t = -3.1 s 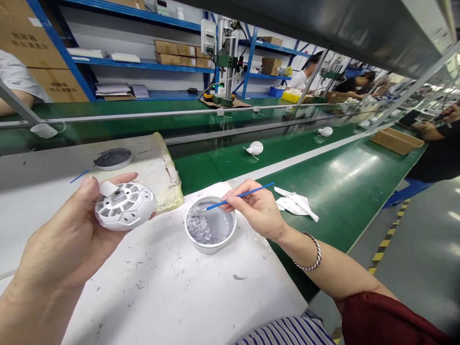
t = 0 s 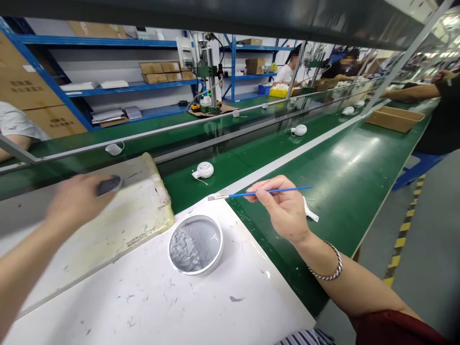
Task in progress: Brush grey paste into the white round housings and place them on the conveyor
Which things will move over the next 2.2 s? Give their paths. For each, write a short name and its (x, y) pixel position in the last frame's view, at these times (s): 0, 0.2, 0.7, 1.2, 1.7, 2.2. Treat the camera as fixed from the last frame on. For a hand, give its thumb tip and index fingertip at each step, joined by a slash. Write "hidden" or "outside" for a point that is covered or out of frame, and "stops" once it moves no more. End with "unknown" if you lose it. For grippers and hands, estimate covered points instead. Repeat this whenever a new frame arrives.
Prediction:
blue-handled paintbrush: (259, 193) (258, 199) (236, 210) (221, 216) (225, 199) (223, 201)
white round housing: (205, 170) (205, 170) (155, 203) (77, 256) (23, 290) hidden
left hand: (128, 180)/(122, 174) (194, 173)/(181, 164) unknown
right hand: (257, 190)/(261, 191) (255, 197)/(258, 198) (224, 217)/(225, 215) (209, 221)/(212, 221) (231, 190)/(238, 193) (230, 191)/(237, 194)

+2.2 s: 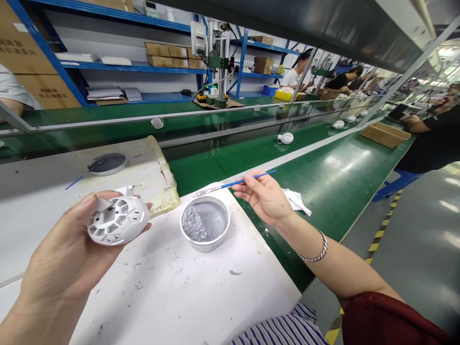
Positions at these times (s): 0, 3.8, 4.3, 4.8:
blue-handled paintbrush: (236, 183) hidden hidden (245, 192)
white round housing: (286, 138) (286, 138) (272, 141) (121, 145)
left hand: (106, 193)/(121, 197) (252, 144)/(247, 137) (243, 146)/(238, 145) (95, 149)/(103, 140)

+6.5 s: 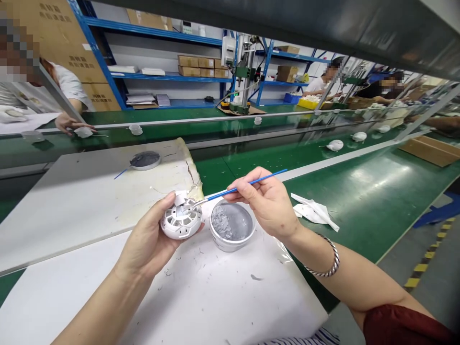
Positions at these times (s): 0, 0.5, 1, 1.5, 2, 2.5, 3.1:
blue-handled paintbrush: (239, 188) (238, 194) (266, 184) (274, 185) (283, 184) (262, 213) (237, 211)
white round housing: (181, 218) (185, 218) (179, 214) (182, 216) (180, 218) (191, 231) (194, 242)
left hand: (178, 195)/(180, 196) (184, 211)/(182, 196) (187, 213)/(178, 187) (182, 210)/(181, 192) (186, 212)/(181, 195) (186, 210)/(195, 199) (192, 215)/(198, 207)
right hand: (238, 180)/(242, 186) (236, 189)/(242, 192) (258, 181)/(262, 185) (271, 181)/(278, 183) (283, 182)/(287, 182) (250, 209)/(234, 206) (225, 234)/(205, 223)

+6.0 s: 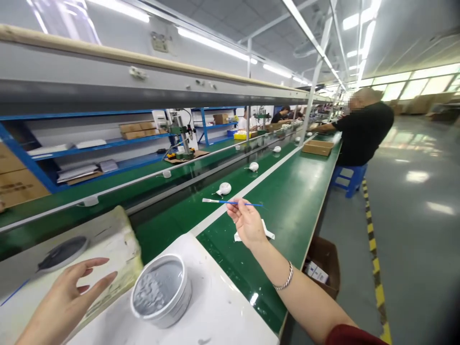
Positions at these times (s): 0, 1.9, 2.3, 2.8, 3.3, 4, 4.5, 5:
blue-handled paintbrush: (233, 203) (177, 251) (179, 240) (181, 242) (176, 228) (117, 254) (131, 264) (142, 267)
white round housing: (224, 189) (41, 320) (45, 304) (41, 325) (48, 331) (45, 344) (53, 342) (63, 338)
left hand: (120, 264)/(113, 258) (74, 322)/(60, 306) (53, 303)/(61, 282) (87, 322)/(75, 294) (61, 303)/(88, 298) (73, 311)/(95, 298) (81, 312)/(97, 297) (88, 320)/(98, 297)
right hand: (241, 200)/(237, 201) (171, 256)/(167, 266) (176, 238)/(179, 238) (185, 231)/(191, 233) (180, 218)/(183, 221) (120, 240)/(128, 241) (125, 264)/(134, 262) (130, 279)/(132, 282)

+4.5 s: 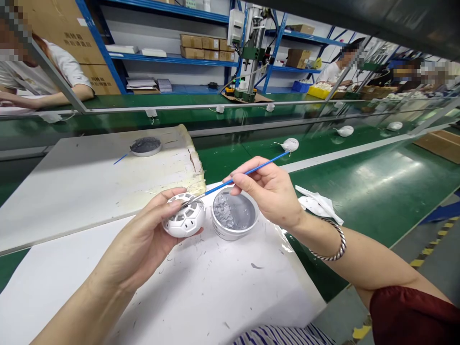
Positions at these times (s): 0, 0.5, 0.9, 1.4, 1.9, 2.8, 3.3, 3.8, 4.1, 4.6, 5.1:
blue-handled paintbrush: (235, 179) (256, 188) (261, 197) (350, 167) (361, 166) (365, 178) (313, 188) (266, 192) (265, 190) (264, 176) (253, 137)
white round housing: (290, 145) (290, 145) (290, 145) (290, 145) (290, 145) (284, 121) (198, 181) (190, 181) (195, 182) (199, 188) (208, 199)
left hand: (183, 199)/(189, 192) (189, 208)/(190, 192) (193, 214)/(191, 195) unknown
right hand: (231, 176)/(235, 178) (243, 194)/(243, 198) (246, 205)/(246, 210) (333, 165)/(339, 164) (362, 164)/(365, 165) (357, 176)/(363, 174) (297, 188)/(301, 184) (258, 193)/(256, 200) (256, 191)/(255, 194) (276, 169)/(273, 172) (270, 127)/(270, 132)

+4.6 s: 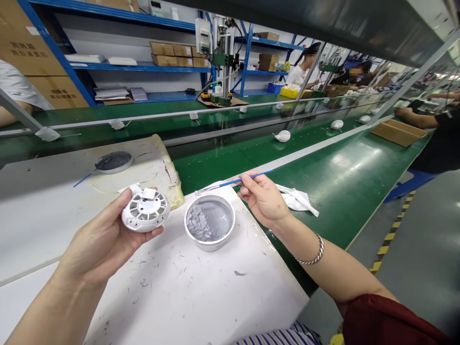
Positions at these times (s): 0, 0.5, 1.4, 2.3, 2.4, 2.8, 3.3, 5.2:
blue-handled paintbrush: (234, 182) (212, 146) (237, 235) (209, 202) (208, 206) (204, 223) (200, 227) (305, 165)
white round housing: (146, 211) (161, 220) (151, 223) (161, 241) (162, 244) (158, 243) (146, 244) outside
left hand: (134, 196)/(150, 186) (160, 203)/(173, 198) (149, 201)/(168, 197) (161, 212)/(177, 208) (161, 214)/(177, 209) (172, 243)/(181, 214) (156, 238)/(174, 221) (167, 157)/(160, 145)
right hand: (243, 174)/(243, 177) (227, 135)/(228, 140) (220, 232)/(206, 255) (174, 225)/(171, 220) (178, 226)/(175, 225) (183, 243)/(175, 239) (186, 262)/(158, 239) (301, 164)/(299, 160)

